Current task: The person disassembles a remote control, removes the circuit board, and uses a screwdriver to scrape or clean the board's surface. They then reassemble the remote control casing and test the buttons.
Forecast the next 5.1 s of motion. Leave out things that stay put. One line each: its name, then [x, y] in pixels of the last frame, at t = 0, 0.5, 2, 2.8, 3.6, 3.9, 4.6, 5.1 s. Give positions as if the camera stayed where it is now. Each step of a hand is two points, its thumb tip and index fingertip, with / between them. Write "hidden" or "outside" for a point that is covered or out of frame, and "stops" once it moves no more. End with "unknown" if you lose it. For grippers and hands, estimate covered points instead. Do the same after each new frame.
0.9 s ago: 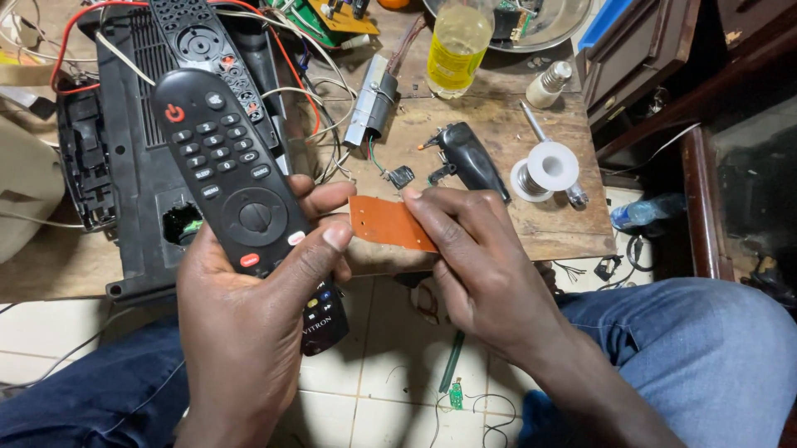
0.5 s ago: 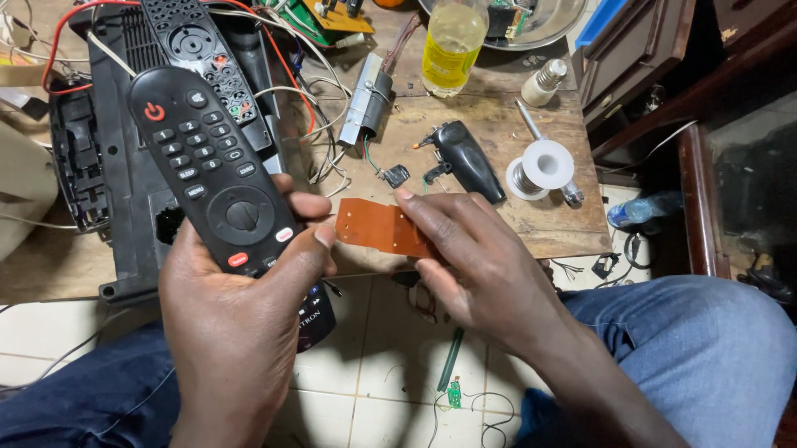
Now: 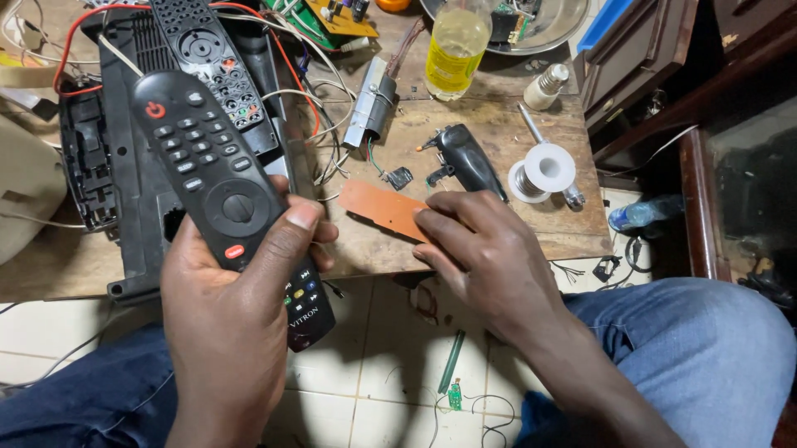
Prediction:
black Vitron remote control: [235, 209] [327, 222] [336, 222] [358, 204] [433, 234] [445, 236] [446, 251] [446, 253]
left hand: [304, 207]/[281, 188] [295, 229]/[355, 197] [366, 268]/[322, 163] [384, 256]/[332, 165] [430, 303]/[410, 203] [441, 303]/[424, 200] [445, 312]/[439, 212] [441, 312]/[445, 212]
right hand: [415, 247]/[416, 217] [415, 238]/[410, 218] [482, 198]/[480, 199] [476, 203]/[474, 201] [444, 257]/[459, 180] [435, 259]/[444, 195] [474, 261]/[445, 198] [475, 262]/[448, 202]

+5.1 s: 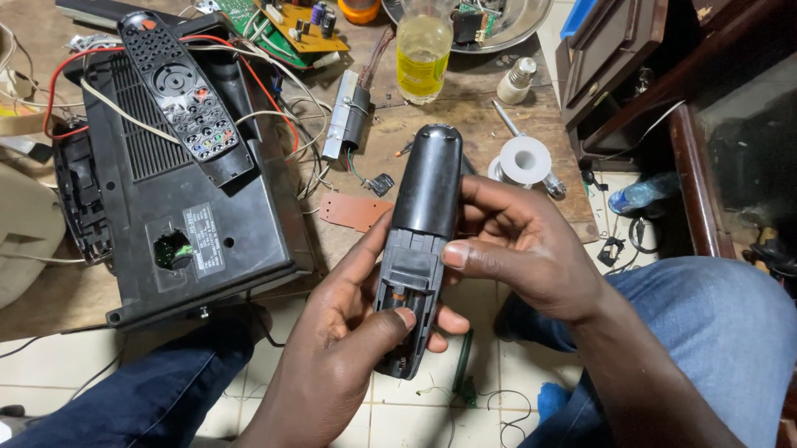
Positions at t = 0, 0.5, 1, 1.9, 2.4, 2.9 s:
black Vitron remote control: [418, 250] [419, 246] [403, 245] [373, 239] [351, 233] [344, 229]
left hand: [414, 307]/[416, 210] [411, 303]/[416, 213] [399, 298]/[401, 209] [378, 291]/[370, 209] [379, 289]/[351, 210] [371, 279]/[351, 215]
right hand: [445, 256]/[419, 200] [447, 264]/[422, 204] [438, 255]/[426, 202] [465, 242]/[457, 206] unknown

